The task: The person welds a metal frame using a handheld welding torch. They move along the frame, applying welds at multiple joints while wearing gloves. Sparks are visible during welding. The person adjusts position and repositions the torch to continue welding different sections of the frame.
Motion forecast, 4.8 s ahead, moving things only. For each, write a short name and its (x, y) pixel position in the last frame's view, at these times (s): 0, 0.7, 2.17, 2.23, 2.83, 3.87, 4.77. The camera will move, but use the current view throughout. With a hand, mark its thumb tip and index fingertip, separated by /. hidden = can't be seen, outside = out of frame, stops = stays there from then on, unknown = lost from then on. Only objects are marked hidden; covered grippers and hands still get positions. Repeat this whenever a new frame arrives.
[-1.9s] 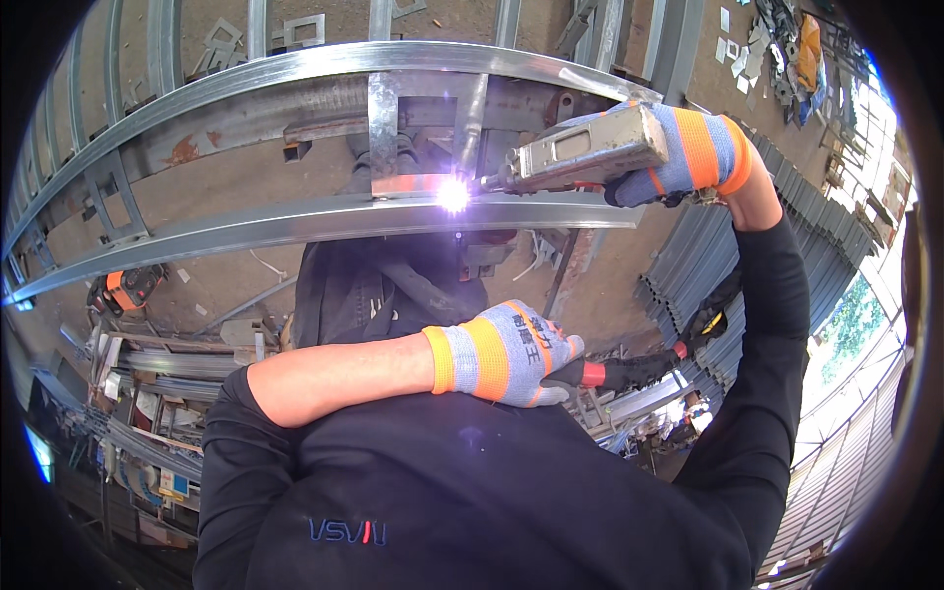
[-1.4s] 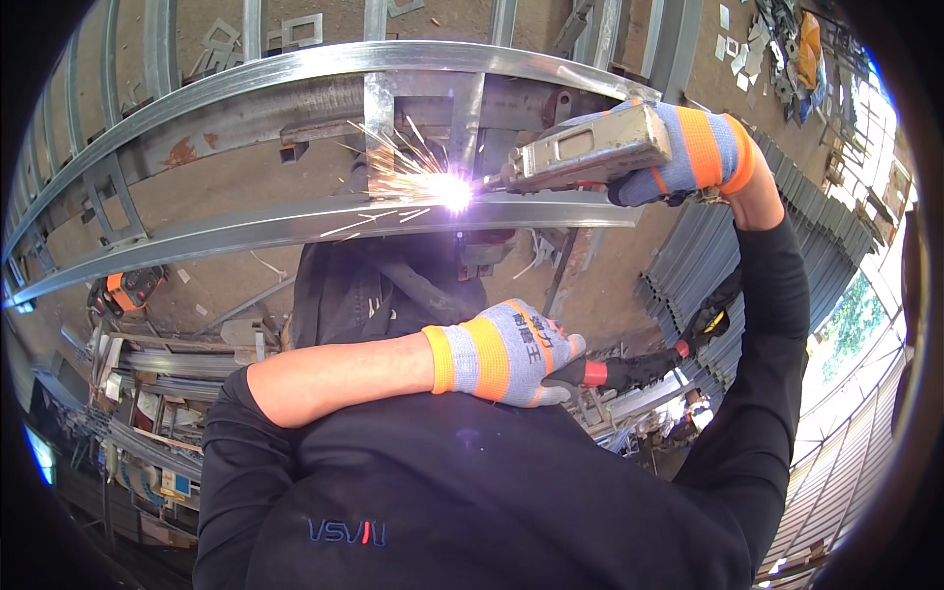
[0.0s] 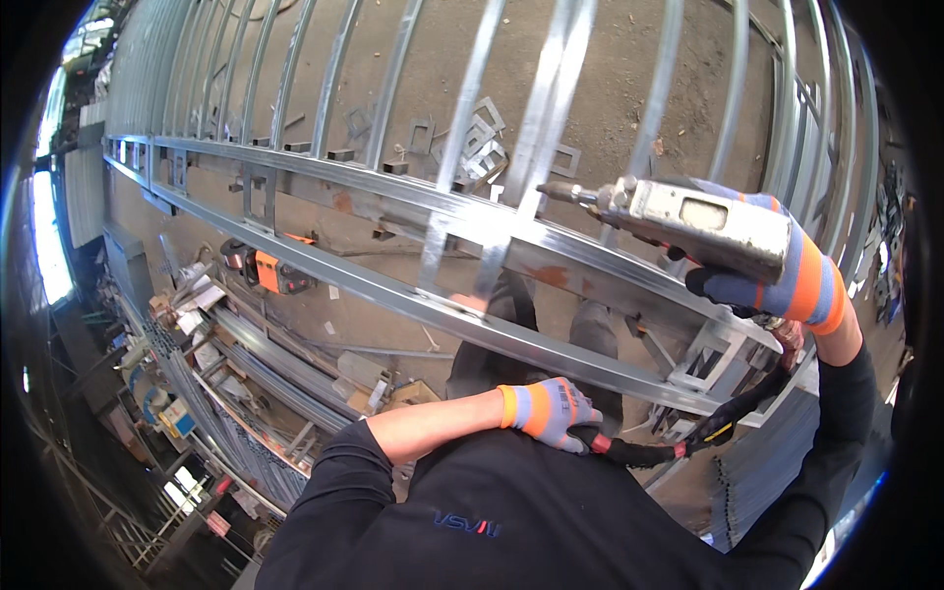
silver handheld welding torch: (686, 224) (463, 87) (589, 153) (582, 149) (599, 151) (625, 168) (696, 205)
black torch cable with red tape: (656, 454) (643, 452) (662, 464) (663, 464) (666, 462) (670, 460) (705, 470)
left hand: (579, 451)/(590, 422) (544, 445)/(558, 423) (586, 457)/(586, 434) (585, 457)/(586, 434) (585, 457)/(585, 433) (591, 457)/(591, 434) (625, 464)/(638, 443)
right hand: (707, 290)/(675, 211) (472, 122)/(459, 103) (612, 199)/(572, 146) (608, 197)/(560, 143) (614, 202)/(577, 152) (644, 223)/(608, 174) (715, 255)/(683, 203)

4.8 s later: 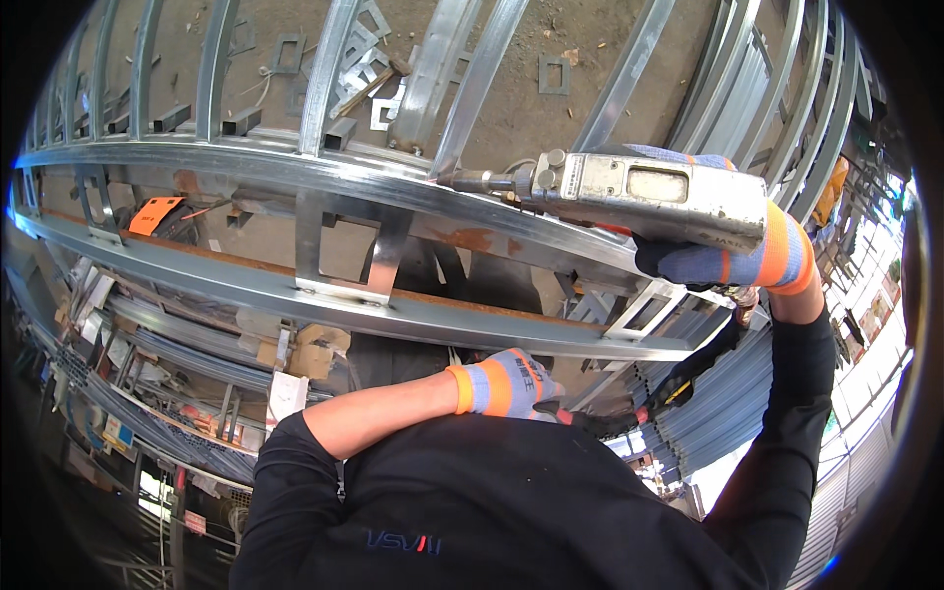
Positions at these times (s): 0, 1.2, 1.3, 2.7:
silver handheld welding torch: (645, 196) (650, 200) (651, 201) (538, 129)
black torch cable with red tape: (624, 422) (623, 416) (622, 416) (580, 431)
right hand: (660, 269)/(626, 191) (658, 283)/(620, 196) (660, 282)/(623, 196) (560, 233)/(515, 135)

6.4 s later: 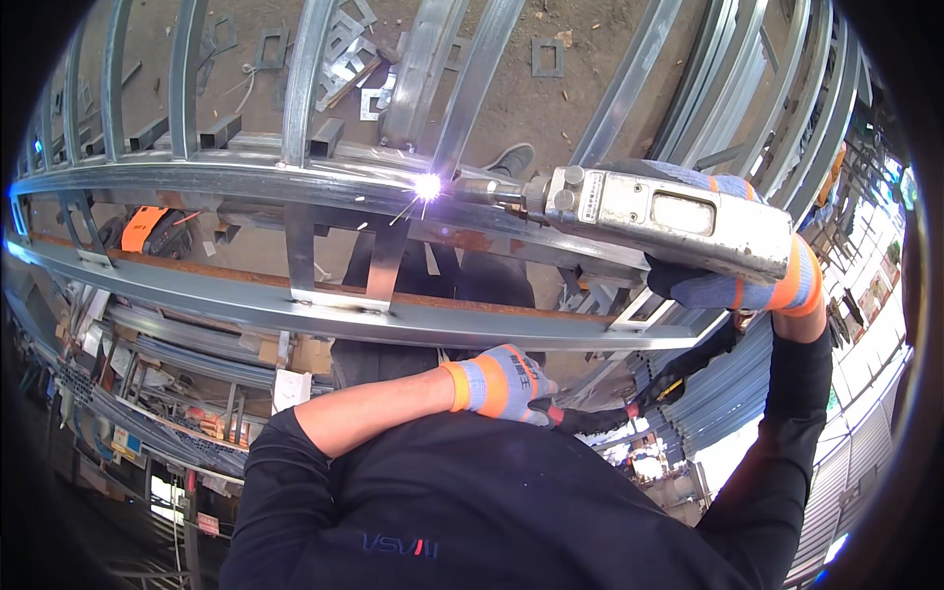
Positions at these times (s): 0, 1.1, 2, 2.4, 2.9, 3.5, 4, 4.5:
silver handheld welding torch: (664, 218) (663, 220) (675, 222) (666, 223) (710, 203) (559, 135) (558, 136) (585, 141)
black torch cable with red tape: (615, 419) (614, 416) (615, 418) (613, 417) (611, 418) (598, 418) stops
left hand: (546, 423)/(535, 392) (545, 423)/(537, 391) (545, 423)/(535, 391) (545, 423)/(531, 391) (541, 424)/(531, 392) (523, 427)/(526, 391) stops
right hand: (674, 310)/(629, 199) (668, 307)/(629, 189) (679, 301)/(639, 205) (668, 300)/(630, 204) (702, 296)/(675, 187) (589, 246)/(535, 142) (590, 243)/(541, 128) (623, 248)/(574, 114)

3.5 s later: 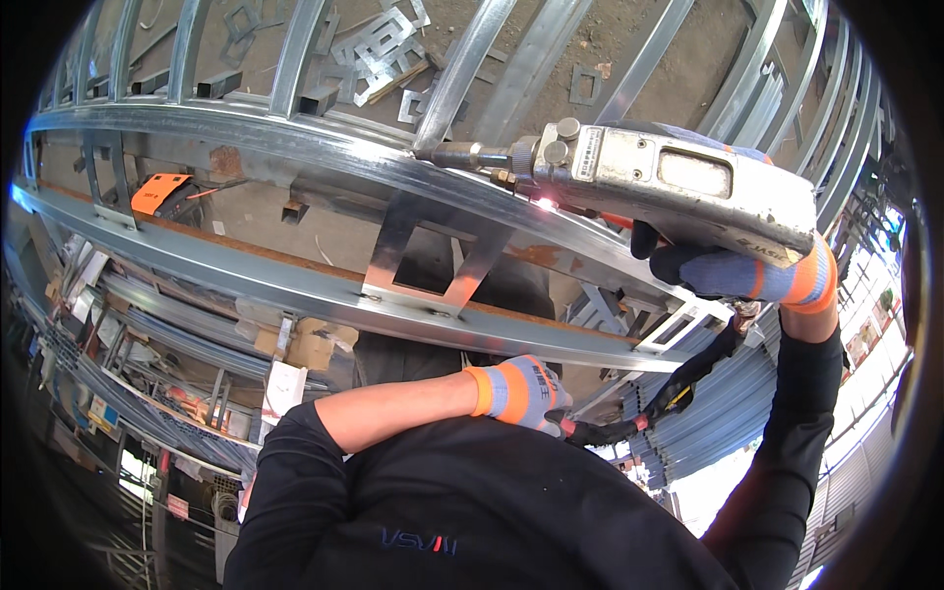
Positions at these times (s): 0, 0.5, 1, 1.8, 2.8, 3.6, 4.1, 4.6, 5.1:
silver handheld welding torch: (671, 184) (674, 187) (677, 190) (677, 189) (667, 186) (782, 296) (743, 270) (746, 273) (743, 264)
black torch cable with red tape: (622, 429) (620, 432) (620, 433) (619, 434) (619, 432) (678, 425) (685, 415) stops
left hand: (554, 435)/(555, 402) (553, 435)/(554, 402) (553, 435)/(554, 403) (550, 435)/(553, 401) (553, 435)/(551, 402) (638, 432)/(626, 407) (640, 426)/(634, 399) stops
right hand: (678, 274)/(652, 186) (681, 272)/(665, 178) (691, 278)/(675, 167) (682, 287)/(658, 171) (671, 269)/(646, 194) (771, 333)/(773, 289) (737, 314)/(735, 266) (742, 314)/(737, 271) (735, 311)/(729, 261)

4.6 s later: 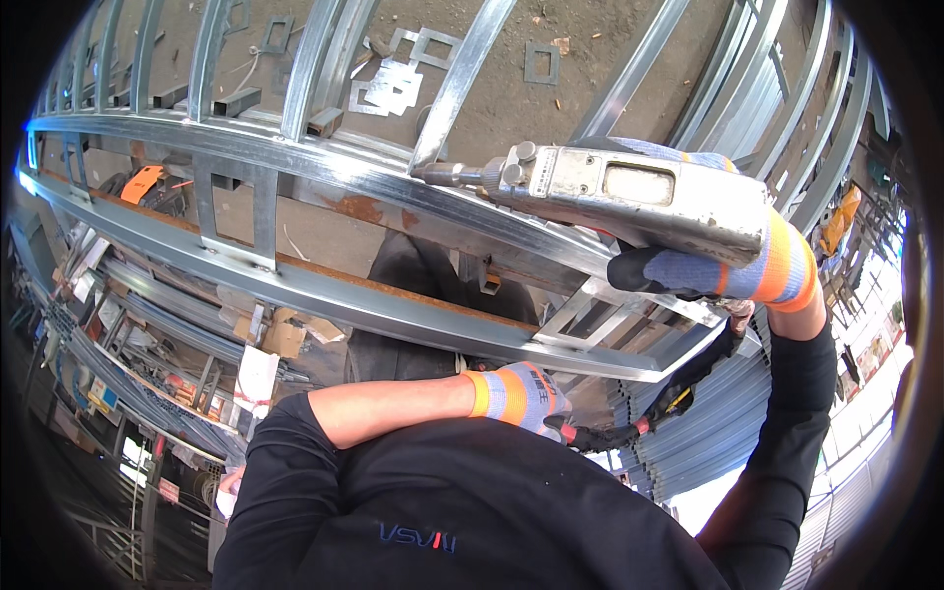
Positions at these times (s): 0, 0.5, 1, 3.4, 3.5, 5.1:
silver handheld welding torch: (631, 195) (628, 184) (634, 189) (702, 268) stops
black torch cable with red tape: (624, 435) (623, 441) (623, 440) (628, 451) stops
left hand: (555, 440)/(558, 407) (550, 445)/(557, 410) (553, 443)/(558, 407) (564, 455)/(556, 419) (561, 456)/(554, 420) (557, 459)/(564, 431)
right hand: (640, 272)/(605, 190) (628, 268)/(596, 179) (639, 276)/(599, 180) (699, 327)/(689, 269) (699, 327)/(687, 268) (700, 337)/(691, 262)

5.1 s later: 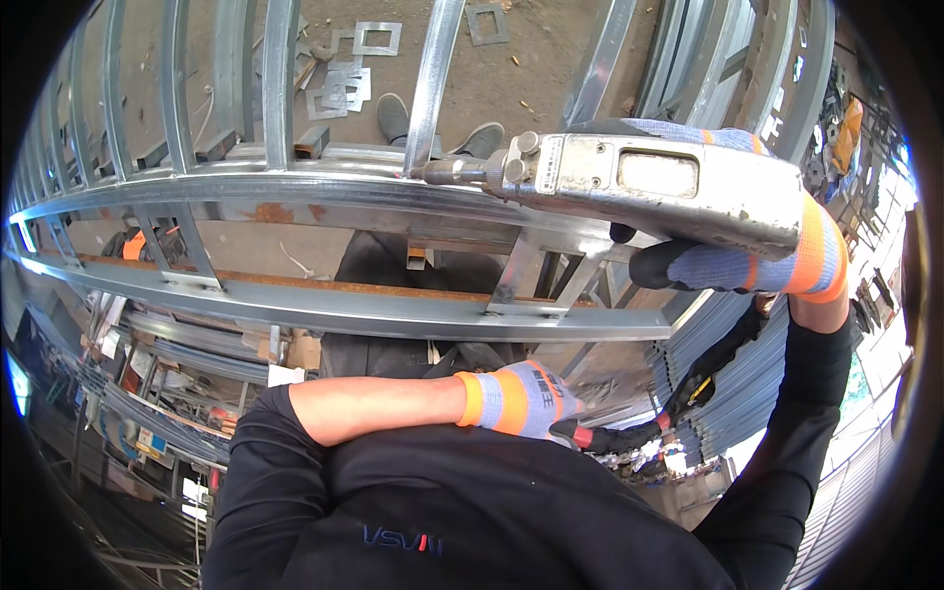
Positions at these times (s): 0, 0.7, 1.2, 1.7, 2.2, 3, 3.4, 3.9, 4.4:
silver handheld welding torch: (653, 186) (647, 186) (649, 183) (659, 187) (662, 188) (725, 226) stops
black torch cable with red tape: (642, 434) (641, 435) (643, 435) (643, 435) (642, 432) (676, 437) (680, 429) stops
left hand: (554, 445)/(561, 411) (559, 449)/(560, 409) (560, 449)/(560, 409) (558, 448)/(557, 409) (562, 449)/(561, 407) (611, 457)/(600, 421) (614, 451)/(601, 415) (619, 448)/(599, 414) (616, 447)/(608, 408)
right hand: (674, 283)/(622, 172) (667, 274)/(613, 183) (662, 269)/(610, 167) (667, 267)/(632, 187) (680, 284)/(628, 181) (731, 303)/(711, 219) (731, 289)/(711, 216) (724, 273)/(708, 210) (729, 289)/(716, 216)

